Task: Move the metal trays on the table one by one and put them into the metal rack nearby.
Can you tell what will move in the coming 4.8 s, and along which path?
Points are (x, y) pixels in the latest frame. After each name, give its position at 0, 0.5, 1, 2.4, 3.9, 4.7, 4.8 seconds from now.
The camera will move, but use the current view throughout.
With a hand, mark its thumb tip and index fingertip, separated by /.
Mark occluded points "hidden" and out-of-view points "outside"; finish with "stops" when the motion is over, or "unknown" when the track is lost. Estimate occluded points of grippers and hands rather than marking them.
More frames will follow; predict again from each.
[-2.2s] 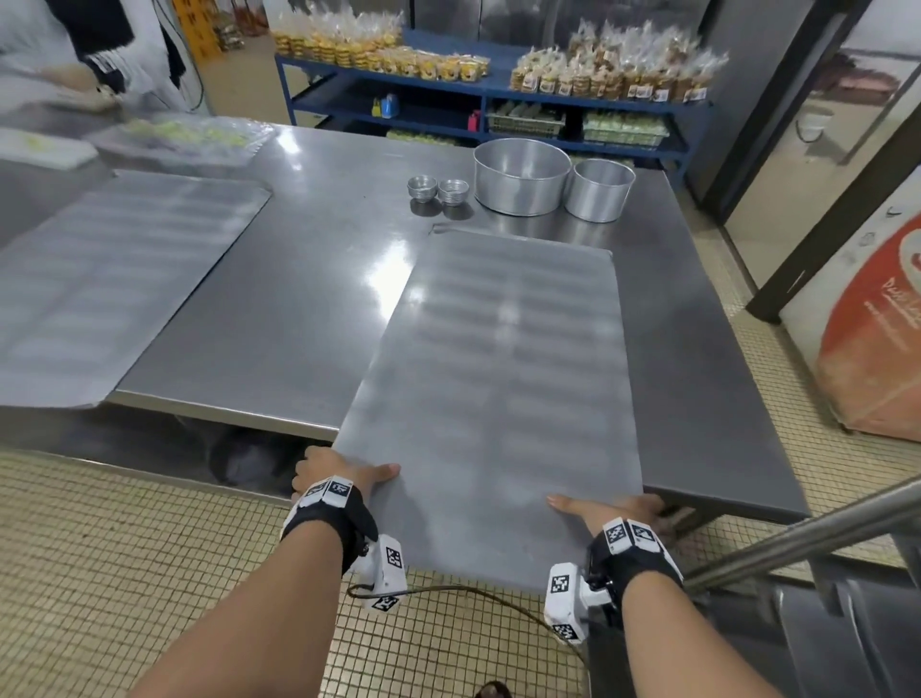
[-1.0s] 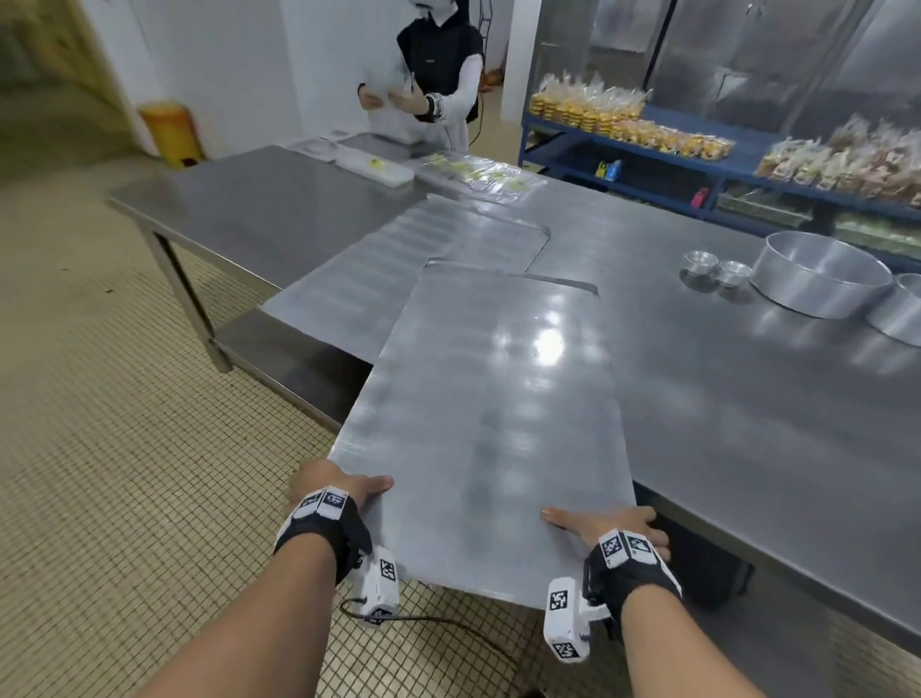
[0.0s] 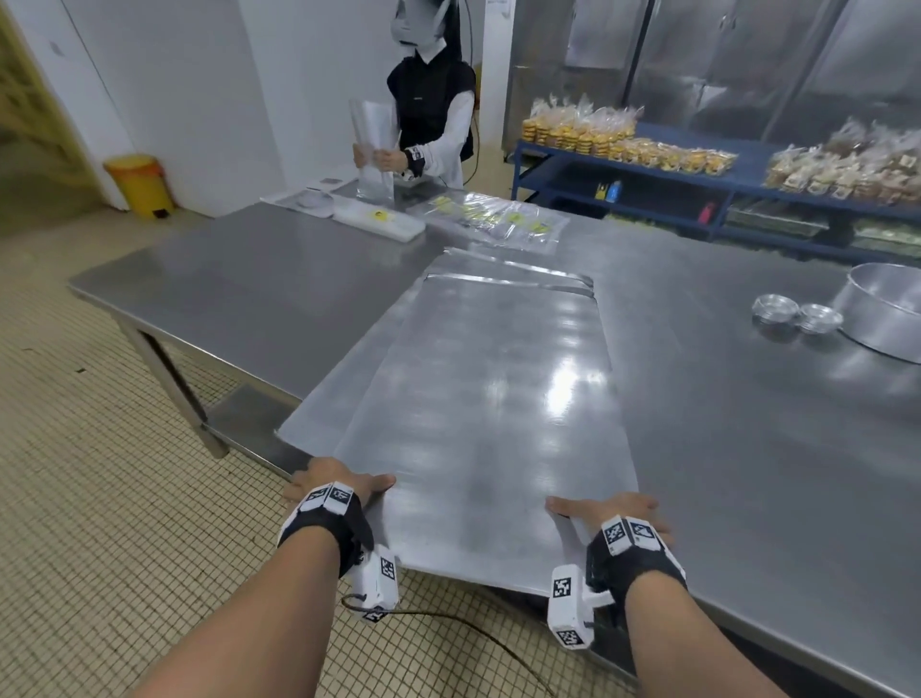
flat metal baking tray: (497, 403) (463, 366) (447, 354) (448, 411) (445, 482) (556, 504) (600, 530)
left hand: (402, 478)/(338, 488) (368, 417)/(310, 417) (352, 404)/(301, 402) (325, 482)/(287, 479) (362, 442)/(341, 450) (491, 425)/(469, 418) (530, 432)/(506, 420)

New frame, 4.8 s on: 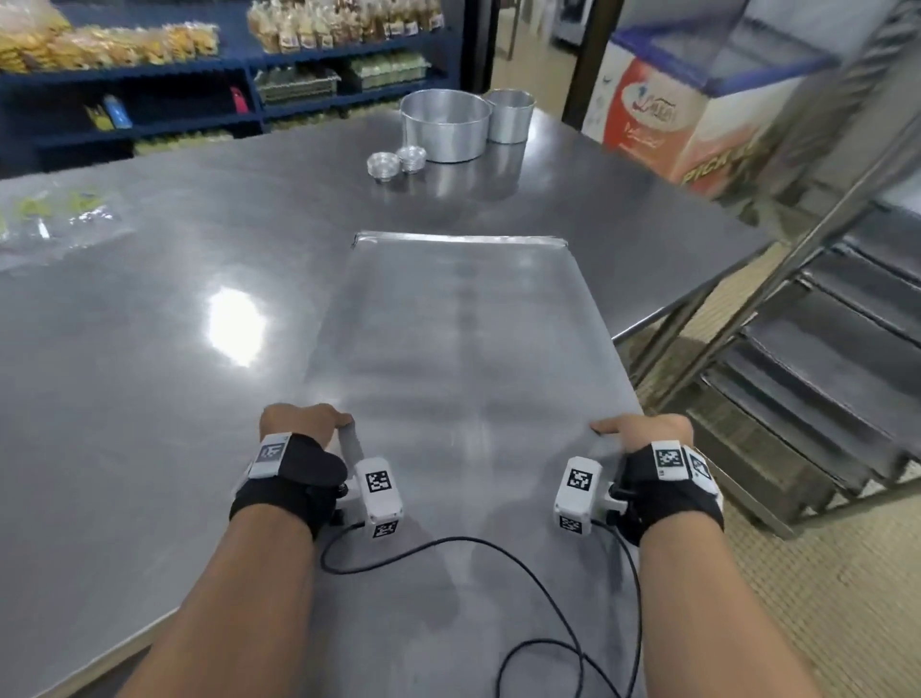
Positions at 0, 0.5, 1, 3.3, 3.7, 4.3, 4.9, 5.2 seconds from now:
flat metal baking tray: (469, 425) (730, 378) outside outside outside outside outside outside
left hand: (350, 417)/(312, 430) (596, 331)/(558, 327) (760, 310)/(751, 291) outside outside outside outside outside
right hand: (592, 428)/(617, 435) (877, 444)/(916, 472) outside unknown

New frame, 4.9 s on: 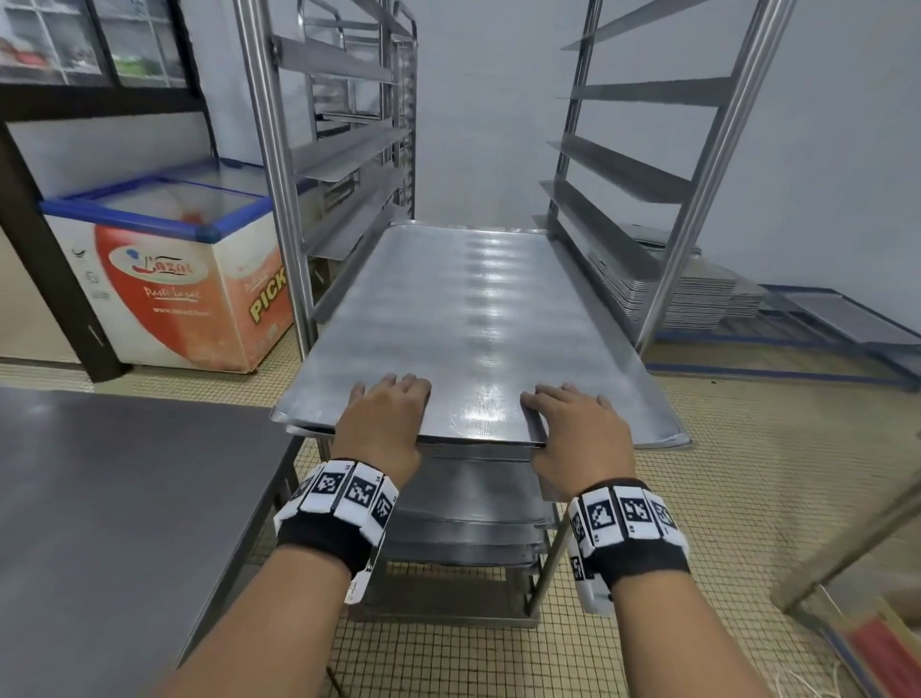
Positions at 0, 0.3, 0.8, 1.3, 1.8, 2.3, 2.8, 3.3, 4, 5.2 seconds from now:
flat metal baking tray: (475, 309) (478, 287) (477, 265) (475, 262) (473, 261) (474, 251) stops
tall metal tray rack: (478, 295) (478, 295) (478, 295) (478, 295) (478, 295) (478, 295) (477, 272) (475, 244) (474, 220) (469, 190)
left hand: (404, 435)/(426, 388) (414, 387)/(431, 345) (413, 344)/(433, 312) (412, 332)/(432, 302) (418, 329)/(432, 294) (310, 185)/(248, 163) (296, 191)/(278, 202) (327, 174)/(310, 182) (353, 159)/(340, 163) (383, 140)/(372, 142)
right hand: (546, 443)/(526, 416) (532, 392)/(516, 370) (523, 343)/(511, 327) (518, 330)/(507, 317) (507, 334)/(503, 323) (649, 249)/(707, 245) (668, 233)/(683, 238) (636, 208)/(646, 215) (597, 185)/(607, 191) (549, 159)/(557, 161)

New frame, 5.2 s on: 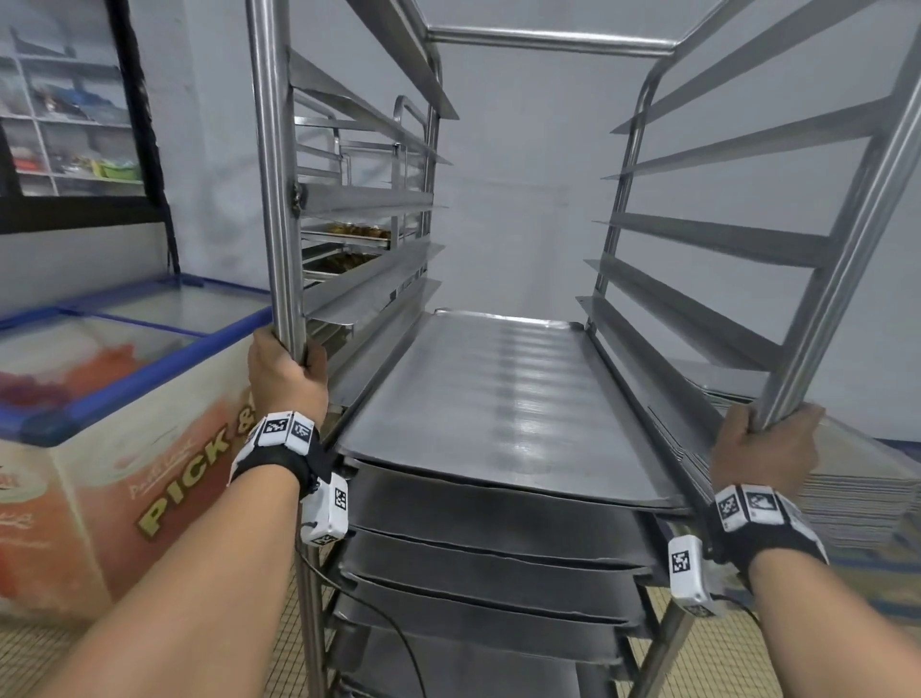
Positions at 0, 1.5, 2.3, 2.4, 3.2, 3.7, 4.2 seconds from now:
tall metal tray rack: (511, 396) (523, 309) (527, 289) (526, 287) (526, 273) stops
left hand: (311, 339)/(285, 342) (417, 279)/(405, 279) (441, 264)/(431, 264) (444, 263)/(434, 263) (457, 254)/(449, 254) (462, 250)/(455, 251) (464, 250)/(456, 250)
right hand: (764, 412)/(782, 416) (643, 306)/(654, 307) (622, 286)/(631, 287) (619, 283)/(626, 285) (605, 270)/(612, 271) (602, 266)/(608, 267) (600, 265)/(606, 266)

